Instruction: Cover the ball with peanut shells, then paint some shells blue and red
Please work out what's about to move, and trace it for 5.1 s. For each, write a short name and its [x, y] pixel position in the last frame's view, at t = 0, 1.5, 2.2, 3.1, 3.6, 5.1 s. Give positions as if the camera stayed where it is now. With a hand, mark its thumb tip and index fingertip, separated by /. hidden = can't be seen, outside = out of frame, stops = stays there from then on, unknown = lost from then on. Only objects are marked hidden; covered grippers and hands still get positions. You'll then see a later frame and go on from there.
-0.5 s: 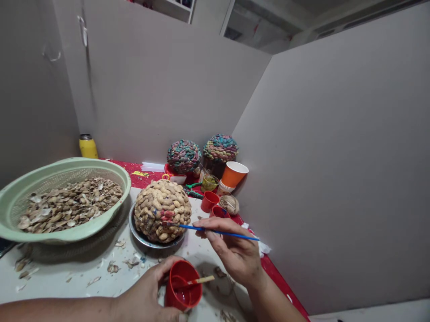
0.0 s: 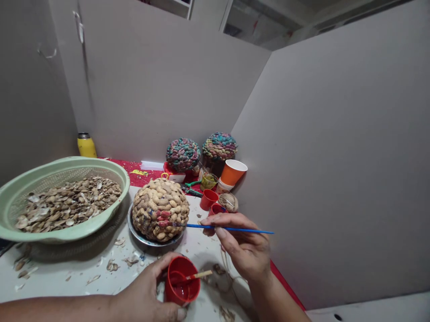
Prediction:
blue paintbrush: [223, 229] [204, 275] [211, 250] [214, 216] [219, 225] [228, 242]
red paint cup with wooden stirrer: [182, 282] [178, 273] [176, 266] [174, 264] [178, 271] [178, 273]
left hand: [179, 318]/[190, 271] [182, 291]/[180, 253] [180, 290]/[180, 252] [185, 289]/[178, 249] [184, 301]/[180, 254] [185, 303]/[181, 256]
right hand: [214, 229]/[211, 223] [199, 279]/[197, 286] [206, 249]/[207, 253] [217, 209]/[218, 214] [215, 222]/[215, 225] [215, 238]/[215, 237]

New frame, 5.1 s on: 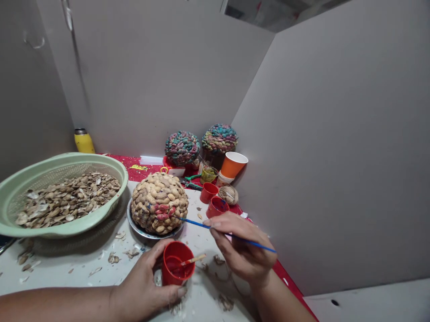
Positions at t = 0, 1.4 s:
blue paintbrush: [226, 233] [225, 219]
right hand: [213, 230]/[212, 229] [215, 219]/[217, 216]

